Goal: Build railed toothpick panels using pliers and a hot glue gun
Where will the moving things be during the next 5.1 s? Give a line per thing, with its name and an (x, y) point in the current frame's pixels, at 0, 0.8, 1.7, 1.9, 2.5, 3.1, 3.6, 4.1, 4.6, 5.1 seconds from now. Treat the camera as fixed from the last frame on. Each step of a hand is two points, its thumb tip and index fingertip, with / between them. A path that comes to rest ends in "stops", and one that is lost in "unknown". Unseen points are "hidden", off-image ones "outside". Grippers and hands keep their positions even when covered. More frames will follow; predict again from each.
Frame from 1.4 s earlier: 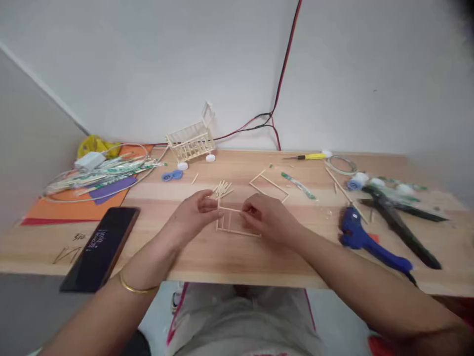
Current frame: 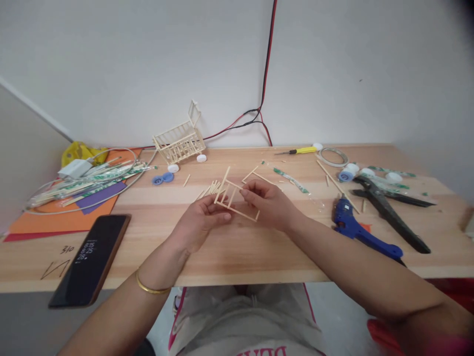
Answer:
rectangular wooden stick frame: (238, 201) (242, 203) (243, 204) (243, 209) (245, 204) (239, 206) (241, 213) (239, 214) (238, 221) (240, 224)
short wooden stick: (232, 198) (236, 198) (237, 199) (237, 202) (239, 198) (233, 201) (235, 208) (274, 165) (258, 181) (268, 204)
left hand: (233, 218)/(229, 200) (234, 211)/(234, 208) (236, 212)/(237, 207) (239, 219)/(241, 202) (239, 217)/(243, 206) (235, 213)/(238, 212) (238, 212)/(240, 213) (235, 213)/(233, 215) (234, 216)/(238, 213) (255, 213)/(256, 208)
right hand: (241, 192)/(245, 199) (239, 201)/(238, 202) (240, 201)/(236, 204) (237, 203)/(236, 207) (241, 195)/(246, 204) (241, 201)/(236, 200) (238, 207)/(232, 208) (276, 162)/(276, 164) (260, 175)/(261, 182) (272, 200)/(270, 206)

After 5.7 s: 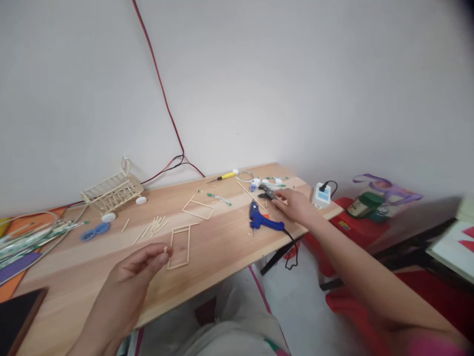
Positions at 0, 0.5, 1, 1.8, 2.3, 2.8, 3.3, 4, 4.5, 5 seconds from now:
short wooden stick: (166, 251) (178, 268) (172, 269) (186, 272) (186, 272) (183, 269) (183, 265) (188, 261) stops
black cutting pliers: (275, 197) (277, 199) (285, 187) (221, 263) (221, 264) (218, 261) (216, 258) (219, 255) (215, 257) (215, 257)
left hand: (173, 253)/(171, 251) (183, 270)/(180, 269) (176, 264)/(180, 267) (191, 272)/(202, 266) (189, 272)/(200, 265) (187, 270)/(198, 262) (187, 267)/(197, 262) (190, 262)/(194, 261) (185, 267)/(189, 264) (187, 266)/(190, 263)
right hand: (272, 201)/(273, 202) (279, 210)/(278, 190) (280, 196)/(279, 187) (231, 282)/(223, 251) (230, 280)/(223, 253) (229, 274)/(223, 251) (225, 273)/(229, 256) (227, 274)/(226, 251) (225, 271)/(226, 250) (224, 271)/(230, 256)

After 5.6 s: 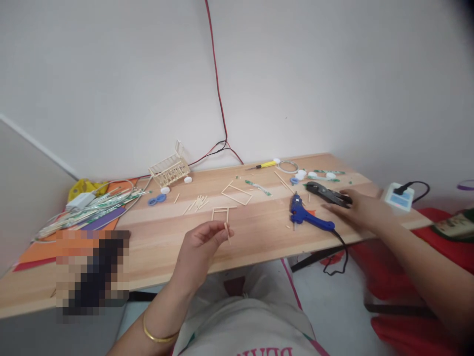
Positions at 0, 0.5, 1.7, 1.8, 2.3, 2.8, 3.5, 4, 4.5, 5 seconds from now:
short wooden stick: (227, 232) (228, 229) (219, 215) stops
left hand: (229, 230)/(229, 229) (230, 227)/(227, 228) (209, 224)/(216, 219) stops
right hand: (325, 203)/(337, 196) (259, 220)/(257, 221) (224, 215)/(224, 217) (223, 215)/(224, 217) (229, 213)/(226, 215) (228, 212)/(227, 215) (228, 211)/(225, 213) stops

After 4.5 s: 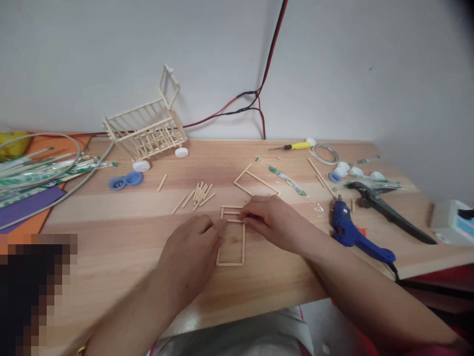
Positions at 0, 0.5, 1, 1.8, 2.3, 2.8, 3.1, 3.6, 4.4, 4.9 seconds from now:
rectangular wooden stick frame: (232, 236) (232, 236) (232, 236) (232, 236) (235, 238) (245, 250) (247, 245) (248, 235) (251, 242) (252, 247)
short wooden stick: (233, 221) (233, 221) (233, 222) (233, 222) (233, 225) (228, 234) (234, 236) (237, 232) (239, 237) (240, 241)
left hand: (218, 236)/(225, 230) (217, 237)/(226, 229) (210, 227)/(219, 222) (192, 231)/(189, 254) (202, 231)/(186, 257) (242, 258)/(234, 238) (250, 247)/(244, 239) (248, 241)/(248, 235) (241, 223)/(236, 211) (245, 234)/(242, 231)
right hand: (244, 219)/(242, 222) (247, 216)/(242, 220) (252, 221)/(254, 225) (239, 246)/(255, 248) (249, 240)/(254, 245) (263, 246)/(266, 250) (262, 242)/(262, 237) (243, 239)/(249, 237) (246, 229)/(245, 224) (245, 236)/(241, 229)

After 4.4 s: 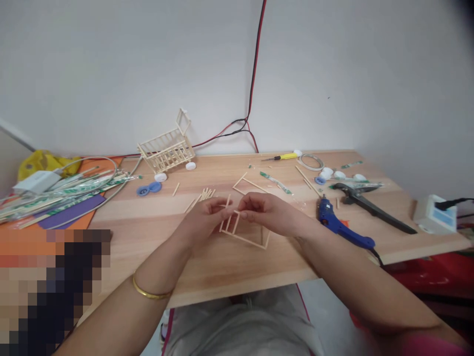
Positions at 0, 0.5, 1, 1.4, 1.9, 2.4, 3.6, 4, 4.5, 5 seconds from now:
rectangular wooden stick frame: (245, 226) (247, 231) (247, 228) (248, 231) (248, 232) (247, 233) (244, 234) (242, 231) (263, 247) (263, 247)
short wooden stick: (236, 223) (237, 227) (238, 225) (238, 225) (236, 224) (247, 203) (244, 209) (272, 197) (271, 235) (260, 213)
left hand: (237, 211)/(234, 205) (240, 217)/(239, 219) (241, 238)/(243, 224) (244, 233)/(244, 224) (241, 216)/(241, 224) (241, 221)/(235, 224) (240, 216)/(233, 220) (242, 223)/(234, 207) (262, 239)/(267, 234) (265, 216)/(264, 223)
right hand: (240, 214)/(240, 214) (240, 220)/(238, 219) (238, 222)/(236, 223) (238, 226)/(237, 224) (238, 222)/(236, 224) (246, 213)/(247, 213) (243, 215)/(243, 212) (271, 198)/(268, 200) (276, 243)/(282, 240) (364, 201)/(384, 203)

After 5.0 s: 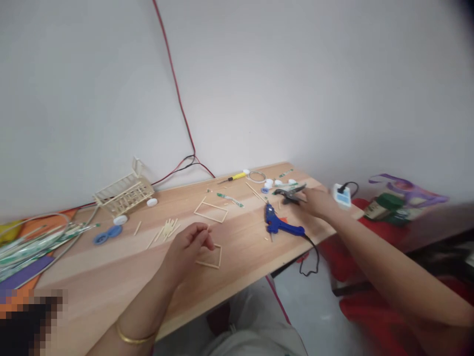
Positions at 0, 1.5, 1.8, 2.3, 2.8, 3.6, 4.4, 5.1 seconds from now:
short wooden stick: (209, 230) (213, 260) (195, 253) (199, 255) stops
black cutting pliers: (293, 196) (231, 242) (247, 238) (233, 257) (233, 257) (231, 258) (232, 257) (246, 239)
left hand: (209, 232)/(212, 237) (214, 251)/(216, 258) (196, 254)/(201, 256) (195, 259)/(206, 261) (195, 259)/(206, 261) (194, 256)/(204, 261) (196, 255)/(204, 260) (198, 255)/(202, 260)
right hand: (286, 201)/(297, 200) (243, 315)/(220, 277) (257, 277)/(244, 244) (266, 284)/(233, 245) (265, 282)/(231, 249) (259, 281)/(242, 275) (258, 282)/(246, 278) (257, 273)/(241, 250)

